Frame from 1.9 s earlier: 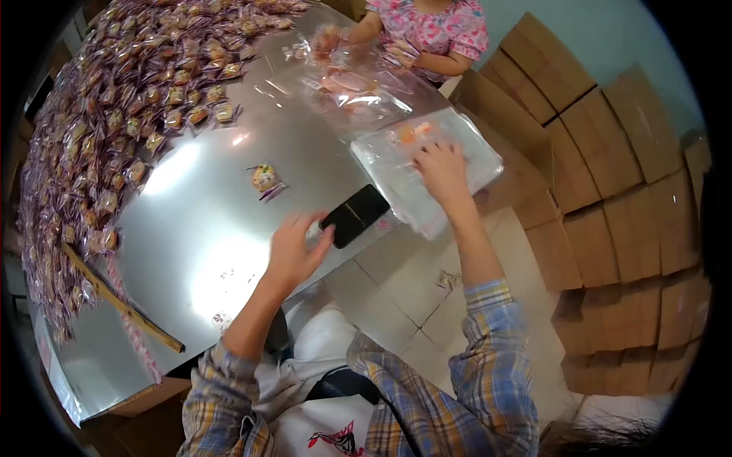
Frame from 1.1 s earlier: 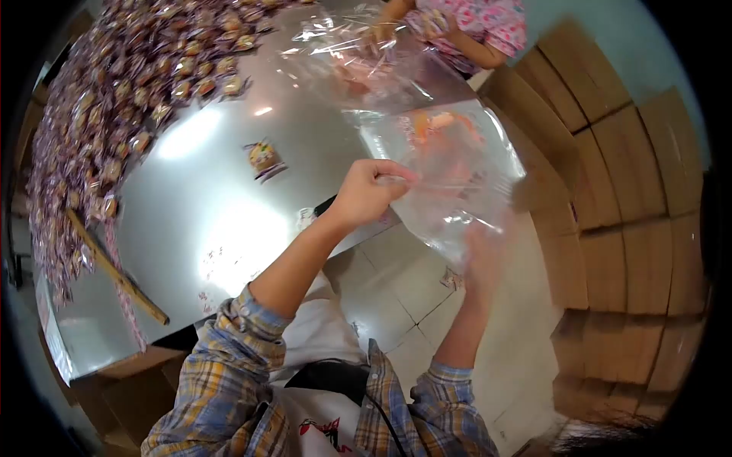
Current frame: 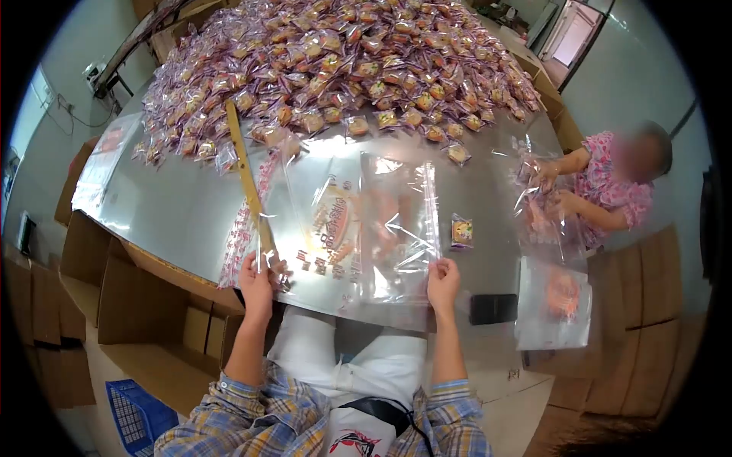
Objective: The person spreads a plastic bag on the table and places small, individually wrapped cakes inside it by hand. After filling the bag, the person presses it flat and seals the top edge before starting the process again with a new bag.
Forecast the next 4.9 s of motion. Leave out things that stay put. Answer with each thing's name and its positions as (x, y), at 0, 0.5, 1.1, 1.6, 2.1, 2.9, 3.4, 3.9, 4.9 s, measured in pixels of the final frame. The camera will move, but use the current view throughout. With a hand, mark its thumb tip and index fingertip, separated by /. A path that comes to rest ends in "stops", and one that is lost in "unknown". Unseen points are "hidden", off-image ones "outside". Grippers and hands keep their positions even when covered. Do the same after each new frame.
clear zip bag with orange print: (398, 228) (386, 216) (428, 199) stops
large clear printed plastic bag: (334, 228) (329, 234) (330, 278) (329, 276) (343, 281) (333, 283) (355, 264) (366, 240) (351, 252)
long wooden stick: (249, 183) (249, 183) (249, 183) (249, 183) (249, 183) (249, 183) (254, 201) (247, 186) (221, 204)
left hand: (264, 257)/(265, 252) (307, 275)/(297, 242) (312, 311)/(306, 269) (353, 311)/(345, 270) (372, 302)/(370, 268) (308, 288)/(305, 259) (271, 271)/(261, 223) (283, 279)/(282, 265) (310, 311)/(334, 266)
right hand: (430, 264)/(436, 261) (362, 281)/(375, 253) (378, 298)/(393, 279) (405, 266)/(410, 249) (385, 297)/(388, 274) (374, 308)/(377, 294) (406, 286)/(401, 286) (370, 186)/(370, 157) (412, 302)/(408, 289)

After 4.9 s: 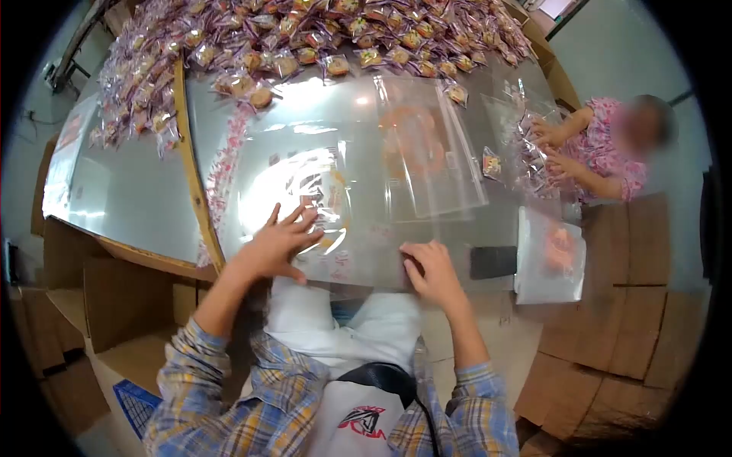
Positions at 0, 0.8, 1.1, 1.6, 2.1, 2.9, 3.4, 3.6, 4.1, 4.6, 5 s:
large clear printed plastic bag: (337, 206) (342, 198) (344, 194) (334, 176) (324, 180) (323, 178) (324, 180) (322, 185) (319, 185) (305, 188) (296, 190)
small wrapped cake: (492, 163) (492, 163) (492, 163) (443, 81) hidden hidden hidden hidden hidden hidden hidden
bunch of wrapped cakes: hidden hidden hidden hidden (336, 60) (351, 31) (309, 85) (305, 83) (320, 71) (261, 109) (259, 113)
left hand: (301, 282)/(322, 228) (361, 236)/(361, 202) (353, 228)/(356, 206) (353, 222)/(354, 203) (359, 213)/(355, 196) (364, 212)/(361, 193) (362, 214)/(359, 196) (360, 218)/(358, 199) (358, 215)/(356, 196) (353, 215)/(347, 199) (350, 212)/(348, 185)
right hand: (412, 263)/(407, 248) (420, 262)/(424, 237) (484, 178)/(500, 161) (438, 96)/(447, 81) (318, 64)/(356, 33) (349, 40)/(362, 25) (306, 97)/(308, 74) (292, 93)/(297, 65) (307, 84)/(307, 57) (250, 124)/(252, 95) (248, 130)/(242, 85)

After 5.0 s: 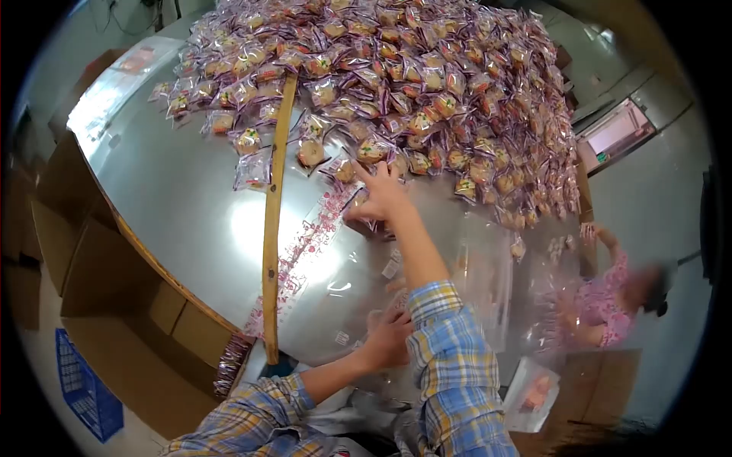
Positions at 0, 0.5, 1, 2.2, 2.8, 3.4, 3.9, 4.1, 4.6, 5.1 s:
large clear printed plastic bag: (375, 306) (376, 303) (373, 302) (376, 300) (400, 303) (401, 310) (389, 315) (396, 318) (404, 328) (450, 335)
bunch of wrapped cakes: (366, 208) (379, 205) (361, 183) (353, 179) (445, 180) (471, 231) (446, 273) (452, 279) (497, 294) (491, 374)
small wrapped cake: hidden hidden hidden (413, 215) (413, 215) (413, 215) (426, 261) (437, 269) (494, 283) (490, 364)
left hand: (419, 347)/(427, 325) (413, 349)/(424, 323) (418, 344)/(422, 329) (429, 345)/(433, 321) (425, 347)/(428, 333) (397, 359)/(408, 348) (386, 376)/(392, 355) (389, 373)/(393, 359) (395, 367)/(403, 360) (426, 336)/(438, 324)
right hand: (349, 220)/(359, 164) (367, 209)/(374, 177) (348, 197)/(348, 155) (345, 189)/(349, 156) (424, 194)/(442, 152) (460, 237)/(475, 212) (433, 284)/(426, 262) (441, 291)/(445, 258) (484, 306)/(495, 276) (478, 381)/(497, 357)

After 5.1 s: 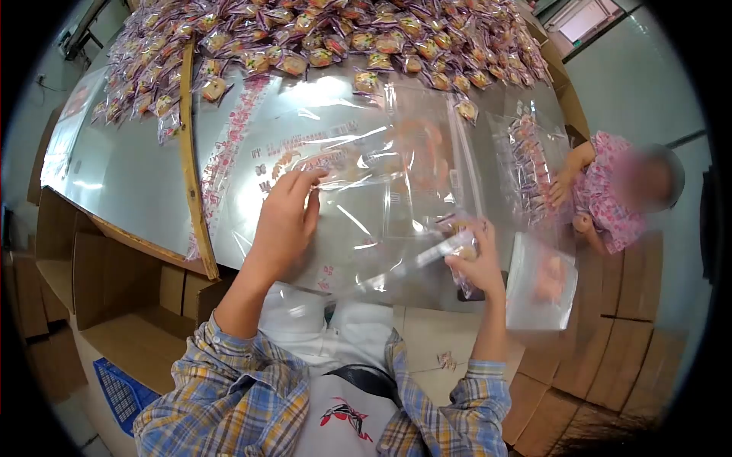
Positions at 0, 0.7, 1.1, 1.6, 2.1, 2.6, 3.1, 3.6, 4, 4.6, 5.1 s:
large clear printed plastic bag: (349, 189) (344, 201) (357, 205) (347, 192) (330, 187) (356, 206) (328, 222) (325, 221) (335, 211) (332, 236) (356, 227)
bunch of wrapped cakes: (463, 249) (421, 280) (355, 221) (337, 217) (312, 196) (340, 213) (329, 198) (396, 195) (317, 223) (328, 217) (350, 228)
small wrapped cake: (460, 238) (455, 209) stops
left hand: (319, 195)/(324, 176) (343, 201)/(346, 194) (363, 252)/(380, 243) (321, 245)/(329, 225) (334, 244)/(348, 233) (282, 231)/(284, 193) (314, 306)/(334, 297) (269, 290)/(268, 280) (314, 304)/(327, 300) (279, 291)/(276, 287) (274, 278)/(244, 247)
right hand: (448, 261)/(465, 227) (398, 304)/(410, 247) (340, 252)/(337, 213) (325, 240)/(321, 181) (303, 208)/(292, 161) (333, 231)/(327, 194) (321, 188)/(330, 147) (387, 163)/(406, 139) (296, 231)/(285, 174) (301, 220)/(315, 174) (339, 206)/(362, 167)

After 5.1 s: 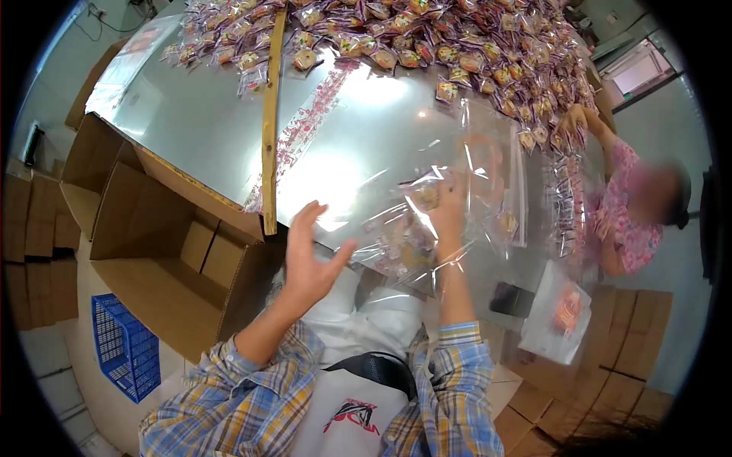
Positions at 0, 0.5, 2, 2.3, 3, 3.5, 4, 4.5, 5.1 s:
bunch of wrapped cakes: (417, 217) (440, 210) hidden hidden hidden hidden hidden hidden hidden
small wrapped cake: hidden hidden (392, 164) (397, 160) (414, 157) (374, 163) (376, 173) (366, 165) (367, 168)
left hand: (347, 243)/(326, 207) (422, 218)/(411, 168) (405, 303)/(431, 306) (381, 259)/(396, 239) (371, 280)/(373, 233) (375, 173)/(335, 151) (388, 181)/(367, 135) (394, 199)/(396, 181) (364, 126)/(357, 126)
right hand: (412, 195)/(441, 164) (434, 205)/(461, 179) (388, 143)/(393, 138) (399, 160)/(399, 149) (402, 156)/(432, 145) (365, 177)/(381, 157) (367, 184)/(373, 164) (373, 181)/(375, 169) (363, 180)/(379, 160)

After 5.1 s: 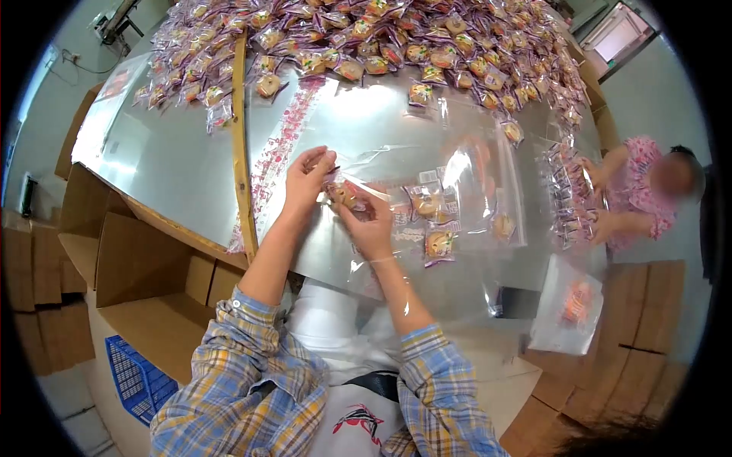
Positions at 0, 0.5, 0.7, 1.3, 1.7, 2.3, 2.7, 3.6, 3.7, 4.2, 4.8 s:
large clear printed plastic bag: (412, 223) (412, 221) (410, 222) (410, 228) (407, 218) (403, 215) (400, 215) (406, 212) (407, 209) (402, 205) (397, 206)
small wrapped cake: (341, 194) (342, 192) (343, 191) (345, 189) (322, 179) (321, 169) (321, 168) (324, 164) (330, 164) (321, 164) (320, 173)
small wrapped cake: hidden hidden hidden hidden hidden (364, 180) (347, 166) (358, 163) (364, 160) (348, 160) (361, 163)
small wrapped cake: (438, 243) (438, 243) (438, 243) (438, 243) (438, 243) (438, 243) (438, 243) (438, 243) (438, 243) (438, 243) (417, 214)
left hand: (331, 151)/(327, 149) (379, 195)/(380, 191) (382, 209)/(381, 207) (357, 213)/(341, 193) (345, 196)/(301, 172) (338, 187)/(304, 165) (333, 190)/(304, 164) (335, 175)/(315, 149) (341, 174)/(319, 145) (333, 171)/(313, 142) (316, 175)/(301, 158)
right hand: (339, 207)/(352, 184) (332, 214)/(345, 188) (335, 215)/(345, 190) (347, 205)/(354, 185) (346, 207)/(340, 181) (357, 195)/(371, 159) (345, 183)/(356, 157) (356, 179)/(373, 156) (360, 176)/(375, 155) (347, 187)/(359, 156) (408, 224)/(430, 184)

